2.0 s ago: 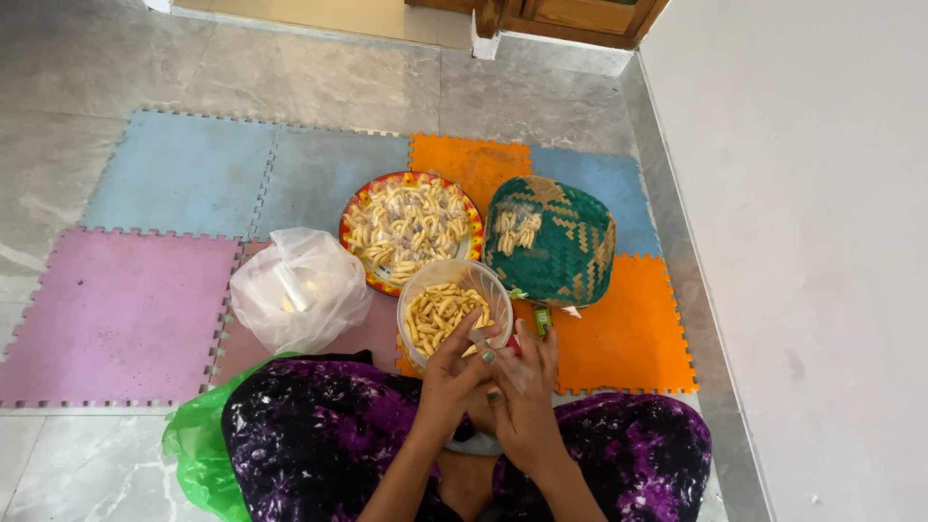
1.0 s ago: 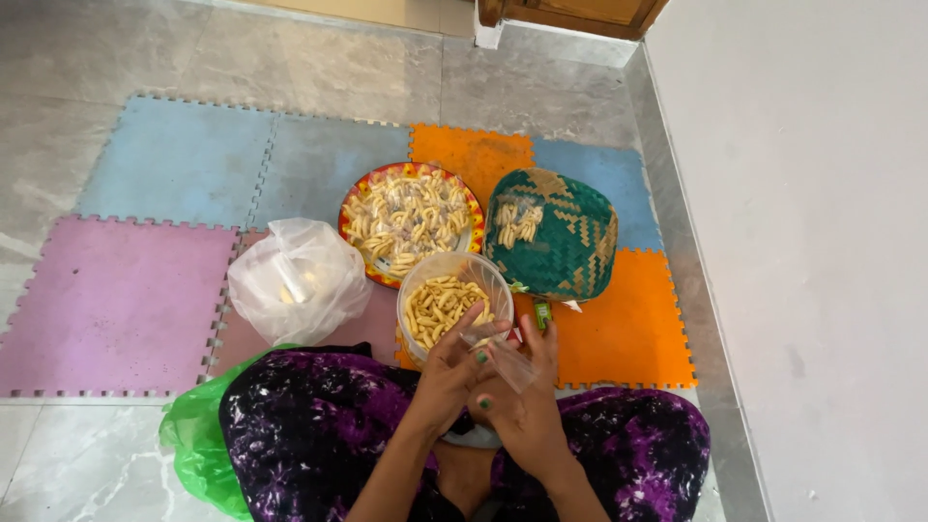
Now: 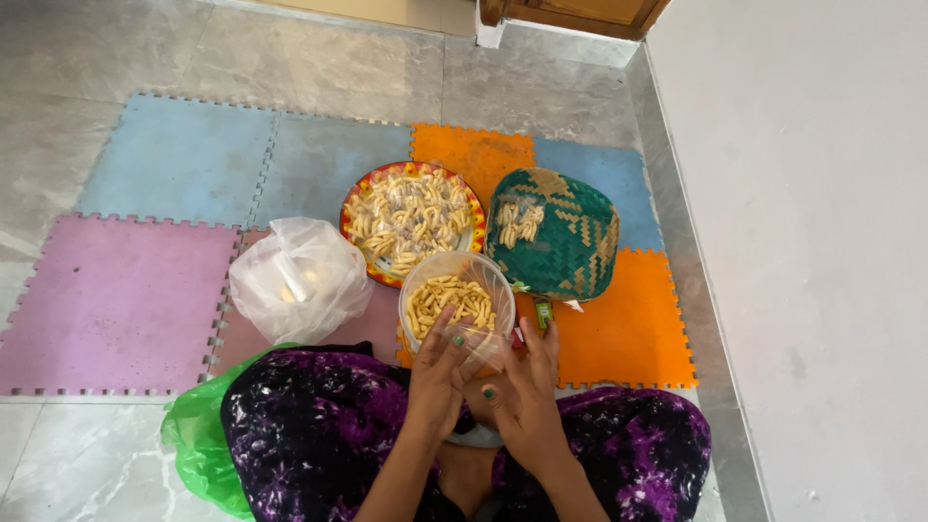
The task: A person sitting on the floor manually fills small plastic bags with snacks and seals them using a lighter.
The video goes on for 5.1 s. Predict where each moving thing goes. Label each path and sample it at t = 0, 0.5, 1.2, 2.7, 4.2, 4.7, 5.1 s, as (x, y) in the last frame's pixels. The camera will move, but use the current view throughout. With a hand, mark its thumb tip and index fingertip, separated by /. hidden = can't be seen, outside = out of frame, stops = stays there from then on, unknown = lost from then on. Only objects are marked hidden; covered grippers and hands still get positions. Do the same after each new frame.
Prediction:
small clear plastic bag: (476, 344) (442, 334) (386, 324) (417, 320) (461, 339) stops
yellow snack stick: hidden hidden hidden (472, 313) (454, 333) stops
left hand: (463, 340)/(452, 305) (421, 327)/(416, 300) (360, 321)/(359, 299) (397, 320)/(392, 297) (450, 336)/(438, 303) stops
right hand: (487, 385)/(497, 333) (511, 375)/(496, 346) (461, 306)/(453, 298) (492, 317)/(484, 303) (481, 349)/(472, 343) (475, 376)/(451, 340) (471, 374)/(449, 337)

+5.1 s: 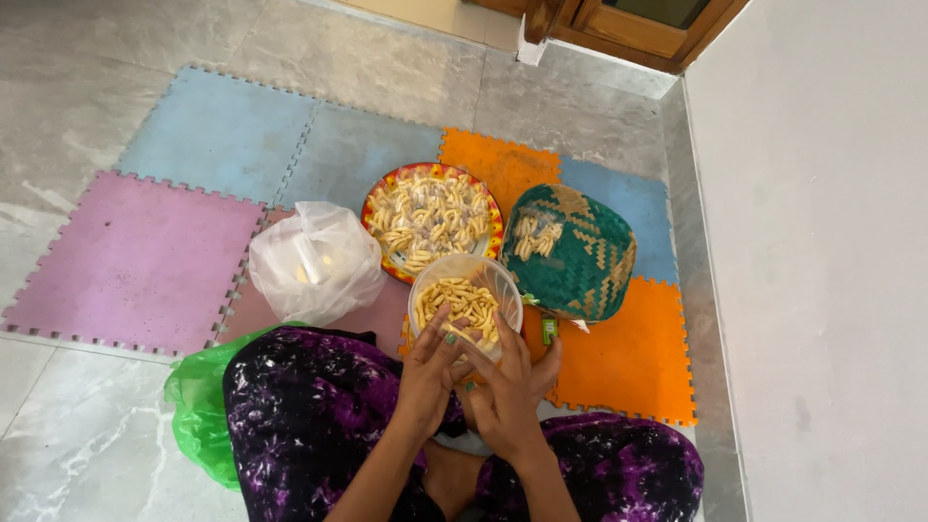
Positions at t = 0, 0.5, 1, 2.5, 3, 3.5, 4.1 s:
small clear plastic bag: (468, 341) (416, 318) (388, 318) (409, 320) (415, 321) (442, 332) (461, 341)
yellow snack stick: (460, 334) (407, 313) (379, 311) (400, 315) (409, 316) (435, 327) (454, 336)
yellow snack stick: hidden hidden hidden hidden (470, 319) (463, 341) (460, 347)
left hand: (458, 339)/(448, 304) (395, 315)/(388, 287) (362, 312)/(359, 289) (381, 314)/(381, 293) (391, 312)/(390, 295) (418, 323)/(416, 303) (443, 333)/(443, 310)
right hand: (470, 376)/(453, 336) (505, 372)/(490, 344) (491, 330)/(473, 305) (446, 317)/(439, 309) (482, 330)/(475, 303) (478, 344)/(472, 324) (474, 349)/(471, 337)

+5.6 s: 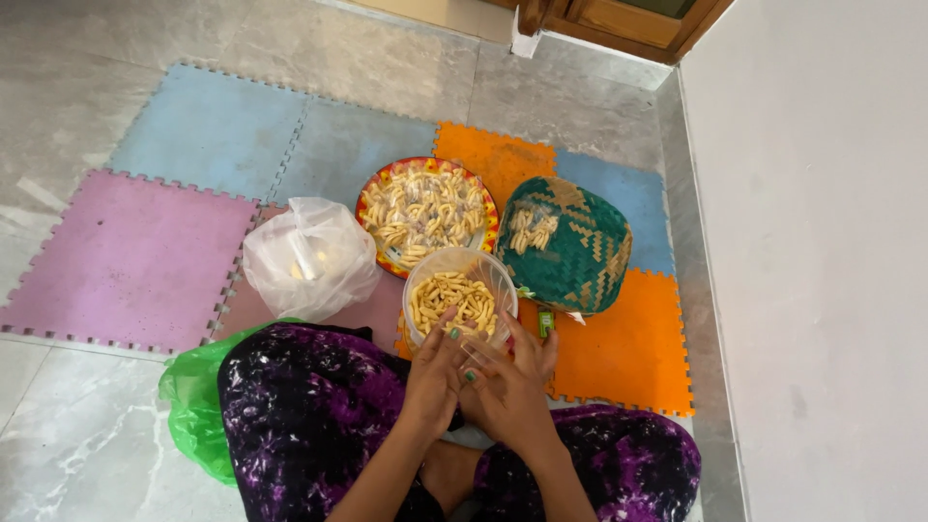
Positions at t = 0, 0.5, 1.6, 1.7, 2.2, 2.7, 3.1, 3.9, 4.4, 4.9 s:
small clear plastic bag: (478, 345) (491, 343) (406, 307) (405, 308) (410, 312) (411, 317) (413, 321) (418, 321) (423, 321) (443, 334)
yellow snack stick: hidden hidden (399, 301) (398, 302) (403, 308) (404, 311) (406, 314) (411, 314) (416, 314) (438, 324)
yellow snack stick: hidden hidden (400, 307) (400, 308) (404, 312) (405, 317) (407, 320) (412, 319) (417, 320) (438, 329)
left hand: (456, 332)/(455, 305) (469, 334)/(473, 311) (380, 302)/(382, 286) (379, 302)/(381, 285) (383, 306)/(387, 288) (384, 316)/(387, 293) (387, 317)/(393, 296) (395, 309)/(399, 292) (398, 312)/(401, 294) (418, 320)/(424, 301)
right hand: (473, 368)/(465, 338) (481, 366)/(477, 338) (470, 318)/(463, 310) (463, 327)/(460, 319) (454, 340)/(448, 334) (446, 336)/(450, 343) (444, 339)/(451, 341) (477, 331)/(467, 325) (512, 336)/(498, 316) (495, 347)/(489, 338)

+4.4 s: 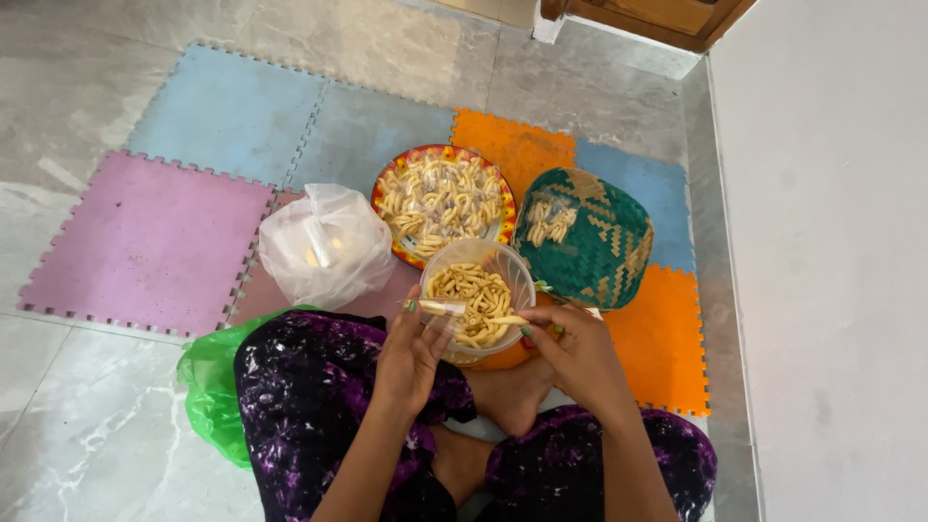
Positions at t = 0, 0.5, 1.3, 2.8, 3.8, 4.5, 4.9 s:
small clear plastic bag: (439, 312) (460, 325) (477, 328) (432, 311) stops
yellow snack stick: (432, 304) (454, 315) hidden hidden hidden hidden hidden
yellow snack stick: (434, 310) (454, 321) hidden hidden hidden hidden hidden
yellow snack stick: (508, 320) (494, 333) (474, 334) (422, 312) stops
left hand: (415, 303)/(417, 284) (435, 311)/(440, 292) (458, 319)/(462, 295) (402, 302)/(408, 286) (401, 304)/(409, 289) (405, 305)/(412, 289) (410, 303)/(417, 287)
right hand: (531, 330)/(517, 310) (513, 341)/(507, 332) (512, 352)/(483, 343) (563, 325)/(542, 298) (476, 330)/(471, 320) (490, 320)/(484, 318) (520, 318)/(505, 303)

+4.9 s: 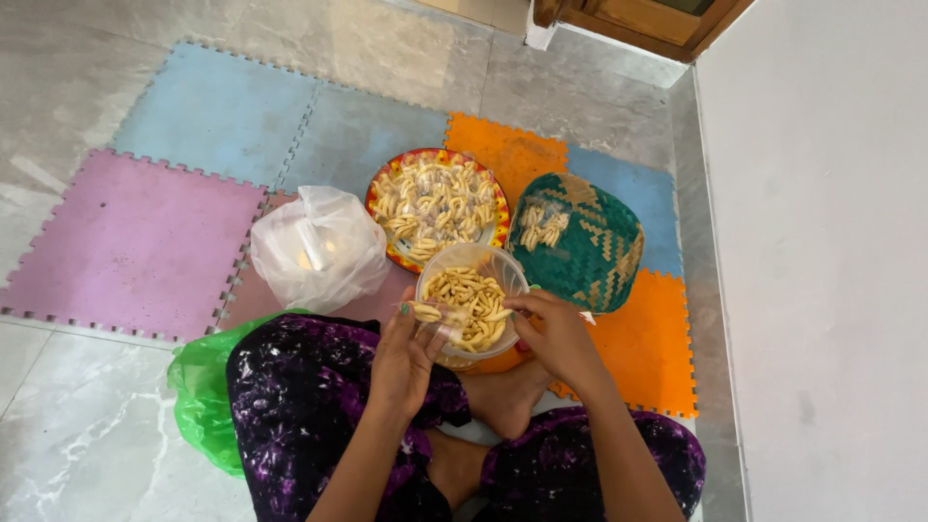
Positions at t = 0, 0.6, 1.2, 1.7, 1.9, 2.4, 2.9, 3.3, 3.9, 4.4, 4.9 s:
small clear plastic bag: (435, 316) (457, 323) (472, 328) (475, 332) (475, 331) (476, 330) (478, 330) (452, 323) (404, 309) (396, 308) (395, 302)
yellow snack stick: (425, 318) (446, 321) hidden hidden hidden hidden hidden hidden hidden hidden hidden
yellow snack stick: (497, 315) (491, 333) (484, 337) (478, 344) (474, 339) (470, 340) (470, 337) (440, 327) (395, 317) (387, 317) (385, 310)
left hand: (408, 305)/(413, 290) (428, 309)/(435, 291) (446, 317)/(452, 294) (461, 324)/(463, 300) (453, 321)/(456, 299) (454, 323)/(458, 300) (457, 325)/(463, 302) (430, 317)/(432, 297) (376, 306)/(385, 290) (369, 304)/(378, 289) (366, 297)/(375, 285)
right hand: (517, 320)/(502, 305) (513, 340)/(502, 323) (507, 342)/(499, 329) (499, 349)/(488, 336) (512, 350)/(488, 334) (499, 365)/(475, 343) (499, 363)/(475, 344) (527, 354)/(506, 334) (521, 304)/(512, 284) (448, 305)/(439, 293) (442, 312)/(426, 298)

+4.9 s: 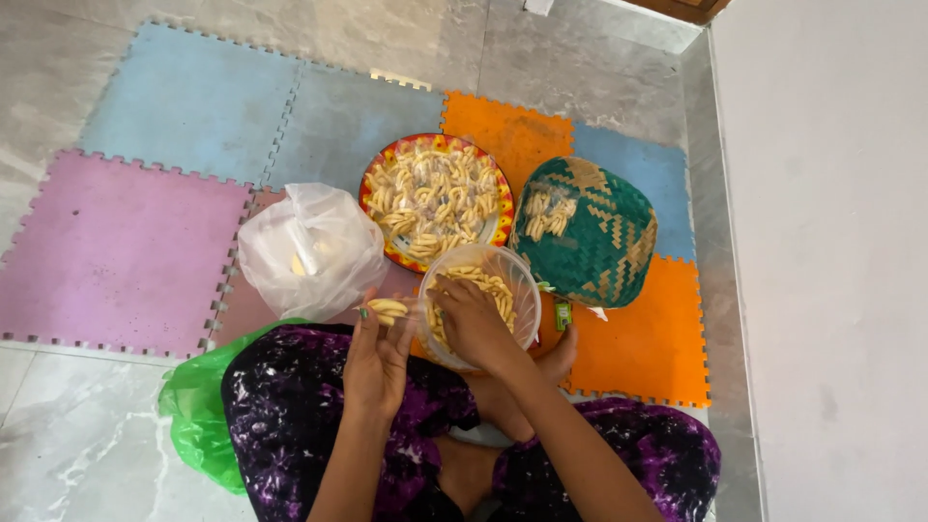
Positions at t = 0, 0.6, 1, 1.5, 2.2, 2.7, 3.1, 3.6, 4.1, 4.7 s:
small clear plastic bag: (394, 309) (395, 311) (394, 311) (397, 313) (406, 312) (409, 312) (424, 317) (444, 327) (459, 330) (475, 341)
yellow snack stick: (384, 319) (387, 320) (386, 321) (388, 322) (397, 321) (400, 322) (413, 324) (430, 327) (445, 331) hidden
yellow snack stick: hidden hidden hidden hidden hidden (468, 311) (487, 304) (471, 334) (481, 337) (476, 344)
left hand: (363, 308)/(373, 290) (366, 308)/(376, 292) (365, 310)/(376, 293) (367, 311)/(377, 295) (376, 310)/(387, 293) (379, 312)/(390, 293) (394, 314)/(404, 295) (410, 316)/(422, 295) (427, 318)/(438, 295) (457, 336)/(462, 307)
right hand: (445, 316)/(428, 300) (450, 314)/(436, 288) (450, 317)/(437, 295) (445, 317)/(437, 307) (439, 319)/(428, 306) (451, 310)/(444, 306) (492, 315)/(486, 285) (494, 341)/(477, 331) (493, 342)/(493, 337) (492, 353)/(479, 337)

